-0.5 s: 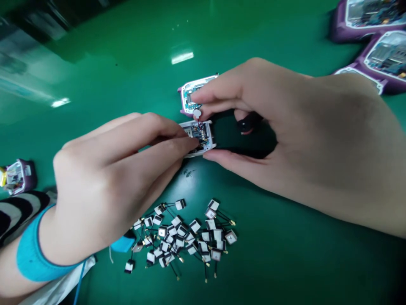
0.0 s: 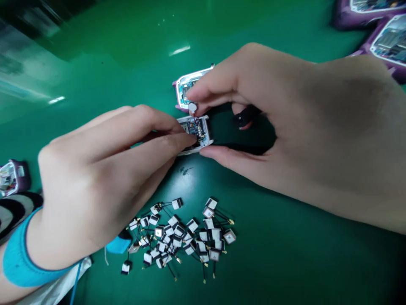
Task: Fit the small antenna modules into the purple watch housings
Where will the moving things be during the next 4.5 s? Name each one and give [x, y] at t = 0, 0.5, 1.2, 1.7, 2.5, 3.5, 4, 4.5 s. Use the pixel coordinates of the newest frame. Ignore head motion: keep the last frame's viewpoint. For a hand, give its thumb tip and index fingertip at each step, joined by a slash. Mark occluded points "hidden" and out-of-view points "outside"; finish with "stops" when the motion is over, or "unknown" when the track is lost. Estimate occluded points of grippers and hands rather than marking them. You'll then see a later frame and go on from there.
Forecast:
white watch housing with circuit board: [193, 135] [193, 135] [194, 134] [194, 134] [191, 135] [181, 137] stops
black pry tool: [247, 116] [246, 115] [245, 116] [247, 116] hidden [216, 128] hidden [208, 135]
left hand: [185, 152]/[195, 145] [174, 149]/[195, 141] [169, 154]/[194, 143] [169, 153]/[195, 142] [184, 150]/[195, 143] [167, 145]/[182, 148] stops

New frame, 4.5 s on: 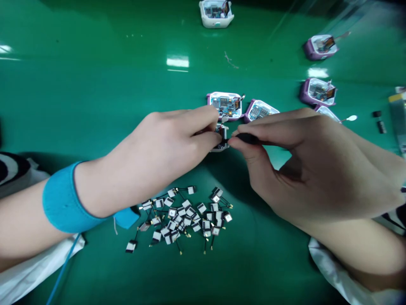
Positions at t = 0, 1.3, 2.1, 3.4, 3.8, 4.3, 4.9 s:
white watch housing with circuit board: [216, 137] [214, 138] [217, 138] [211, 137] [211, 137] [200, 159] [206, 154]
black pry tool: [244, 138] [241, 146] [305, 120] [247, 149] [236, 119] [275, 130] [225, 166]
left hand: [209, 138]/[207, 146] [209, 140]/[211, 144] [213, 142]/[220, 144] [210, 149]/[215, 133] [211, 150]/[209, 135] [203, 178]/[208, 132] [206, 172]/[245, 113]
right hand: [232, 137]/[234, 144] [238, 139]/[247, 156] [294, 118]/[325, 124] [235, 150]/[261, 169] [227, 126]/[255, 134] [257, 138]/[261, 141] [224, 160]/[219, 159]

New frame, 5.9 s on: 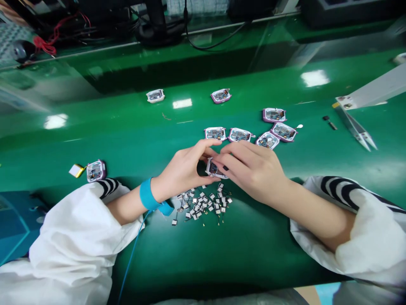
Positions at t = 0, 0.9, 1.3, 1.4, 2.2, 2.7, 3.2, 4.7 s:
white watch housing with circuit board: [217, 168] [214, 163] [210, 163] [212, 163] [101, 104] [91, 119] stops
white watch housing with circuit board: [155, 96] [155, 96] [155, 96] [155, 96] [155, 96] [138, 95] [212, 156] [214, 155]
left hand: [219, 180]/[223, 145] [220, 175]/[213, 143] [218, 175]/[211, 148] [219, 176]/[211, 145] [119, 112]/[96, 94] [159, 149]/[164, 146] [206, 166]/[210, 161] [207, 159]/[212, 159]
right hand: [221, 159]/[222, 161] [215, 153]/[213, 154] [213, 158]/[216, 160] [212, 156]/[217, 158] [143, 97]/[128, 78] [150, 110]/[150, 98] [214, 169]/[213, 151] [215, 158]/[214, 158]

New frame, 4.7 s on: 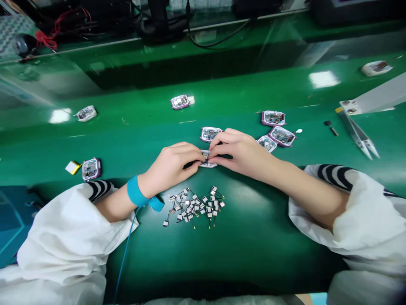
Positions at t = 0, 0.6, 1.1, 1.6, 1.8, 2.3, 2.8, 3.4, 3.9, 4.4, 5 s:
black pry tool: hidden hidden [219, 149] [224, 152] [226, 153] [231, 156] [230, 156] [236, 149] [222, 157] [219, 162] [222, 166]
left hand: [200, 161]/[206, 162] [199, 169]/[205, 167] [203, 161]/[206, 160] [207, 163]/[210, 163] [208, 163]/[209, 163] [209, 164]/[212, 162] [209, 164]/[212, 162] [209, 163]/[209, 163] [204, 162]/[205, 163] stops
right hand: [209, 161]/[208, 160] [210, 158]/[211, 160] [213, 168]/[210, 142] [212, 167]/[210, 150] [212, 167]/[210, 150] [212, 165]/[210, 150] [212, 165]/[211, 150] [227, 153]/[219, 146] [221, 159]/[220, 158] [218, 162]/[217, 164] [219, 162]/[223, 169]

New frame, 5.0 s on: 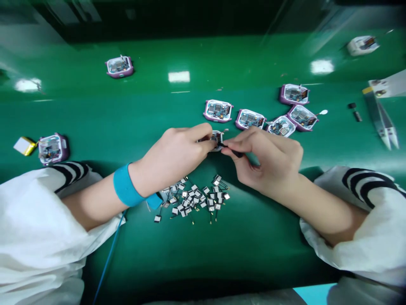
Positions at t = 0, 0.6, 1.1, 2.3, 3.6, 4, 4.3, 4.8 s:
black pry tool: [233, 151] [233, 137] [250, 128] [252, 131] [256, 132] [245, 131] [237, 135] [244, 130]
left hand: [208, 147]/[207, 150] [209, 146]/[206, 150] [210, 146]/[214, 145] [212, 147]/[217, 145] [215, 151]/[216, 145] [220, 150]/[211, 143] [224, 141]/[207, 144] [214, 145]/[213, 146]
right hand: [228, 146]/[235, 155] [224, 136]/[234, 143] [237, 132]/[248, 133] [249, 132]/[261, 138] [262, 129]/[254, 123] [235, 134]/[245, 135] [227, 134]/[229, 135] [238, 131]/[256, 133]

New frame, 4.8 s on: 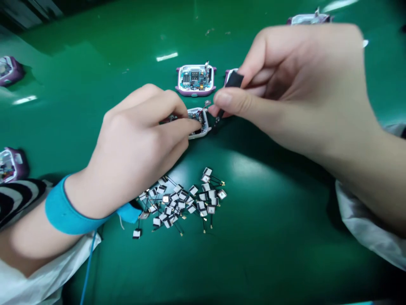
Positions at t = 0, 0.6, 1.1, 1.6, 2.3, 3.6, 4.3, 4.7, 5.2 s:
black pry tool: [227, 95] [232, 124] [232, 123] [229, 123] stops
left hand: [190, 129]/[193, 131] [193, 134]/[203, 125] [190, 138]/[204, 127] [195, 137]/[196, 132] [191, 136]/[196, 126] [191, 132]/[193, 132] [189, 132]/[193, 134] [195, 134]/[196, 135] [194, 138]/[194, 132]
right hand: [218, 99]/[248, 96] [216, 126]/[241, 122] [218, 118]/[253, 125] [215, 121]/[237, 121] [216, 122]/[237, 121] [215, 119]/[237, 121] [215, 119]/[236, 119] [215, 120]/[237, 122] [213, 115]/[237, 116]

